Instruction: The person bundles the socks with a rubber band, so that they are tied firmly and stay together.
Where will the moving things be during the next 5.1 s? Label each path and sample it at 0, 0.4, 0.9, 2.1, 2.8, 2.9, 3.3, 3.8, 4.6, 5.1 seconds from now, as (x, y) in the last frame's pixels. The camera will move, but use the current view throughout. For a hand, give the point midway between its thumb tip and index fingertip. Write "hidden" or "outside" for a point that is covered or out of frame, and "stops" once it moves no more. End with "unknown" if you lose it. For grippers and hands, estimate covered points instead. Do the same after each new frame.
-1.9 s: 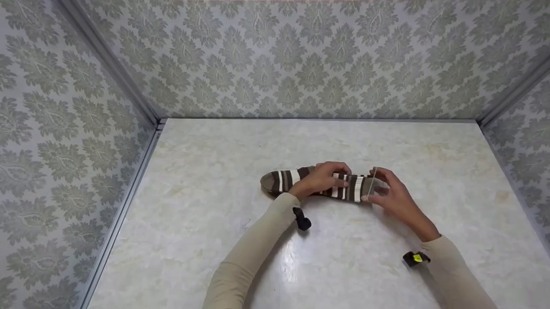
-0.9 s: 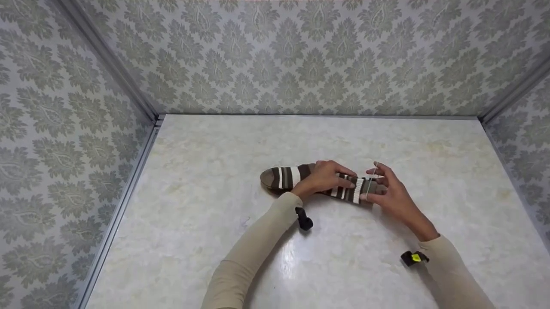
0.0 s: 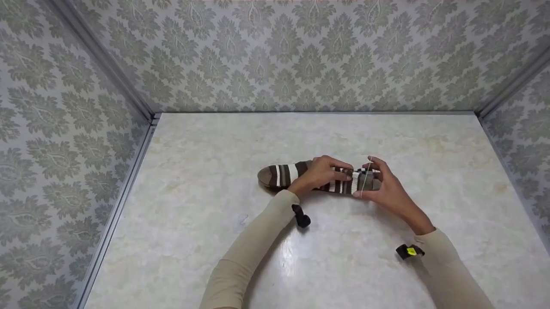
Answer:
thin pale rubber band: (365, 177) (358, 176) (358, 175) (361, 175) (357, 175) (358, 175) (358, 175) (354, 178) (343, 181) (344, 182)
left hand: (347, 171) (347, 170) (345, 172) (340, 159) (349, 175) (350, 175) (352, 177) (344, 178) (328, 178) (330, 179)

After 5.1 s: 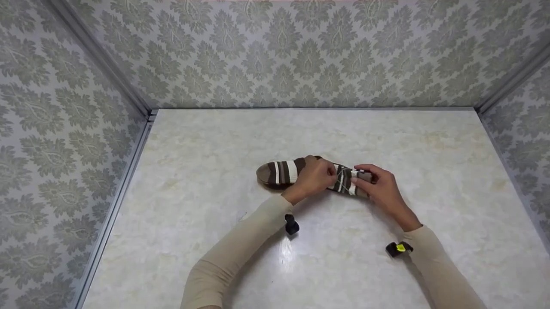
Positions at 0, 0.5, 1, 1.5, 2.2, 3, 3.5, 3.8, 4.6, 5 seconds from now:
thin pale rubber band: (343, 179) (345, 177) (345, 178) (341, 168) (338, 162) (339, 163) (338, 166) (336, 167) (327, 177) (332, 169)
left hand: (329, 176) (338, 163) (340, 168) (332, 158) (328, 153) stops
right hand: (348, 172) (348, 171) (348, 171) (359, 163) (340, 169) (344, 173) (340, 177) (336, 180) (321, 194) (337, 176)

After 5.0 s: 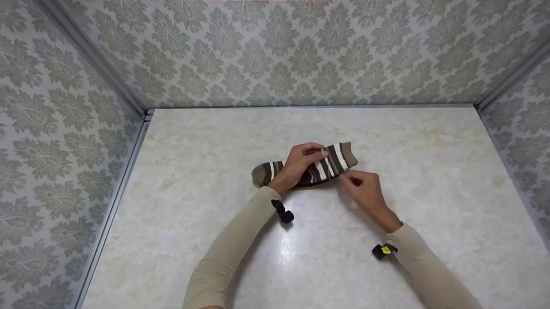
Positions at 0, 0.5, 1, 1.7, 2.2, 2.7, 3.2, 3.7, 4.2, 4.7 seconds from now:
left hand: (323, 150) (325, 155) (327, 158) (330, 163) (333, 164) (333, 165) (327, 158) (325, 154) stops
right hand: (335, 175) (342, 153) (338, 158) (348, 166) (345, 168) (345, 167) (353, 163) (333, 183) (326, 179) (331, 188)

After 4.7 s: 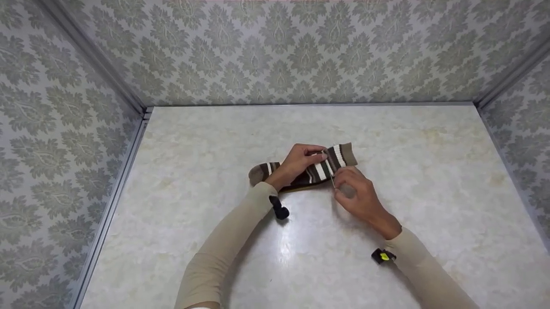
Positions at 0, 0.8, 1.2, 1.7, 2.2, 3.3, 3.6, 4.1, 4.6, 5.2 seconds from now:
thin pale rubber band: (331, 173) (333, 189) (321, 197) (328, 193) (350, 188) (333, 197) (335, 194) (340, 190) (348, 184) (351, 180)
left hand: (323, 152) (324, 153) (324, 154) (324, 154) (325, 154) (324, 156) (323, 155) (324, 157) (324, 159) (325, 166)
right hand: (331, 186) (324, 212) (308, 235) (308, 209) (355, 172) (333, 187) (335, 177) (339, 168) (350, 165) (340, 163)

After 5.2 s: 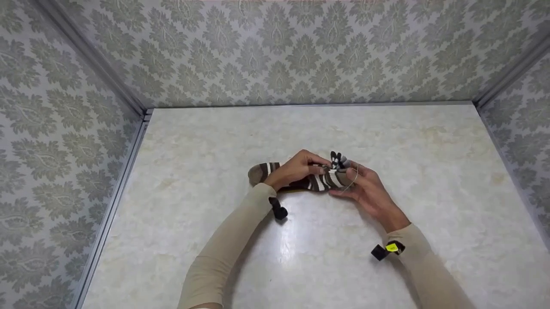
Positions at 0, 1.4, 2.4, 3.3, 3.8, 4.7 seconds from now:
thin pale rubber band: (350, 179) (344, 175) (347, 175) (344, 172) stops
right hand: (339, 163) (324, 168) (333, 172) (337, 164) (336, 159) (332, 160)

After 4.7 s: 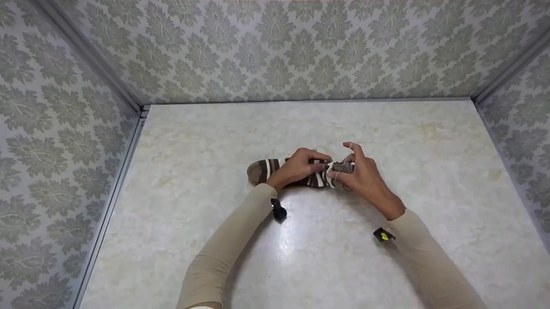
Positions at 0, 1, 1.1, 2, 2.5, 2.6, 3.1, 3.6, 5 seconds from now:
thin pale rubber band: (339, 169) (337, 170) (337, 169) (337, 172) (335, 172) (336, 172) (338, 171) (337, 171) (326, 173)
left hand: (323, 161) (326, 162) (326, 162) (319, 153) (325, 160) (328, 161) (335, 163) (335, 165) (316, 158)

